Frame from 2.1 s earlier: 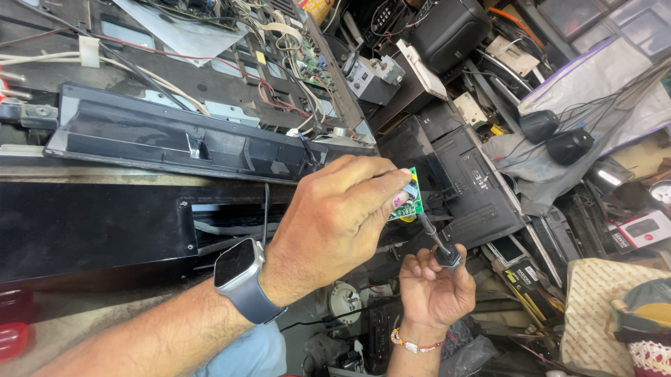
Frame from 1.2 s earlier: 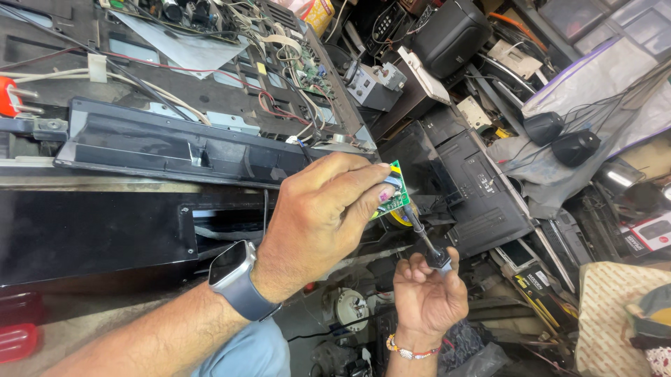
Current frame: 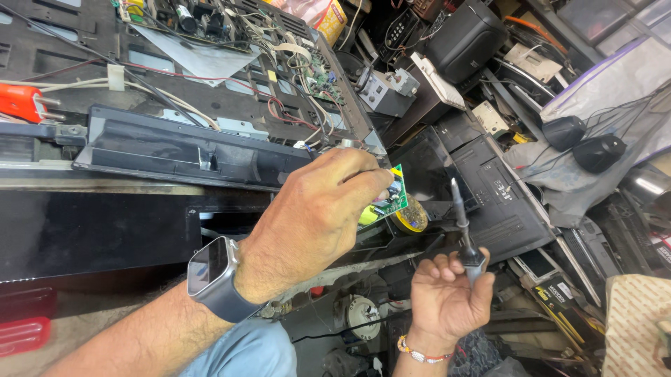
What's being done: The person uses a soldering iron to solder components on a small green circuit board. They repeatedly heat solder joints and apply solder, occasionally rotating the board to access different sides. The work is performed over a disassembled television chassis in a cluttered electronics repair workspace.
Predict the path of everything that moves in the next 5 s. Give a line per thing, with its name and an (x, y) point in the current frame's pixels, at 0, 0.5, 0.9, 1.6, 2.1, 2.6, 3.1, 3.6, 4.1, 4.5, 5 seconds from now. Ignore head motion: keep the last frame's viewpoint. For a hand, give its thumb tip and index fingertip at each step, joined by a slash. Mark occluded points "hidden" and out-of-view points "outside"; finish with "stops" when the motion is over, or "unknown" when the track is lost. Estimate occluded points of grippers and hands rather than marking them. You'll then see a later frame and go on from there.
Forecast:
small green circuit board: (384, 204) (389, 203) (388, 203) (373, 210) (376, 207) (358, 199) (339, 191) (342, 193) (339, 193) (340, 193) (369, 204)
soldering iron with blue-grey handle: (469, 251) (431, 153) (421, 147) (412, 144) (404, 143) (449, 204) (398, 245) (396, 244) (398, 244) (400, 246) (444, 241)
left hand: (361, 201)/(387, 180) (366, 205)/(394, 183) (360, 216)/(399, 185) (364, 201)/(395, 167) (388, 201)/(401, 182) (349, 178)/(359, 164) (318, 167)/(329, 149) (322, 172)/(331, 152) (321, 173)/(330, 154) (321, 172)/(329, 154) (358, 194)/(382, 172)
right hand: (494, 278)/(484, 254) (393, 223)/(444, 160) (391, 215)/(434, 149) (388, 216)/(423, 147) (384, 214)/(415, 145) (469, 251)/(465, 209) (414, 268)/(413, 246) (410, 266)/(410, 243) (411, 266)/(413, 242) (411, 267)/(415, 244) (474, 267)/(465, 242)

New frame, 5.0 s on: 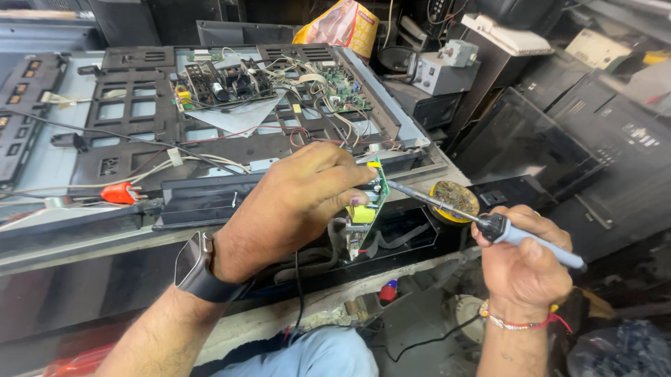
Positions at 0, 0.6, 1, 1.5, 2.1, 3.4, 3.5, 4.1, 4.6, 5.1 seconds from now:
small green circuit board: (366, 209) (366, 209) (367, 208) (378, 206) (392, 200) (369, 204) (368, 201) (369, 203) (387, 206) (370, 203)
soldering iron with blue-grey handle: (491, 226) (495, 213) (495, 211) (503, 211) (506, 208) (601, 291) (605, 311) (503, 293) (470, 267) (466, 268)
left hand: (355, 201)/(368, 176) (366, 205)/(374, 178) (366, 198)/(377, 172) (370, 197)/(387, 177) (378, 199)/(393, 178) (367, 185)/(369, 163) (363, 183)/(364, 163) (357, 179)/(360, 171) (390, 178)/(377, 166) (371, 184)/(370, 164)
right hand: (535, 250)/(518, 223) (542, 221)/(508, 210) (541, 222)/(507, 211) (546, 217)/(513, 208) (545, 210)/(516, 201) (640, 310)/(610, 301) (645, 330)/(619, 320) (525, 294)/(514, 290) (482, 267)/(475, 266) (482, 263)/(469, 262)

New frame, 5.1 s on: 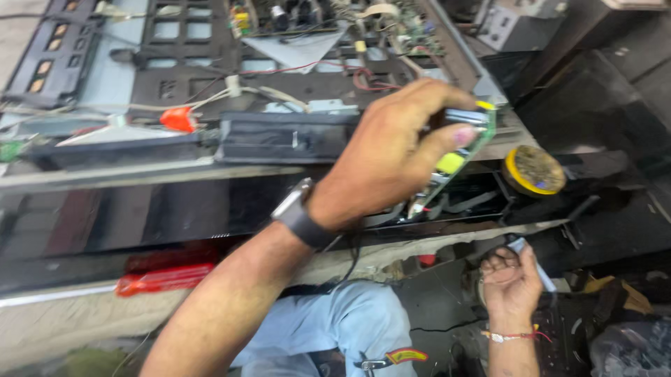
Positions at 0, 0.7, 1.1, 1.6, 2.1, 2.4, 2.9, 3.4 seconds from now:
small green circuit board: (454, 160) (390, 150) (396, 155) (397, 156) (400, 160) (402, 164) (407, 163) (442, 161)
soldering iron with blue-grey handle: (516, 245) (541, 247) (508, 201) (503, 198) (519, 197) (537, 205) (555, 203) (581, 198)
left hand: (460, 137)/(462, 114) (401, 116)/(428, 83) (405, 118)/(434, 89) (407, 120)/(436, 92) (412, 124)/(442, 96) (417, 132)/(447, 100) (430, 129)/(432, 89) (452, 128)/(454, 99)
right hand: (537, 242)/(520, 239) (559, 272)/(565, 251) (529, 218)/(524, 207) (524, 214)/(516, 203) (542, 214)/(537, 200) (559, 226)/(563, 205) (581, 225)/(582, 203) (610, 218)/(596, 204)

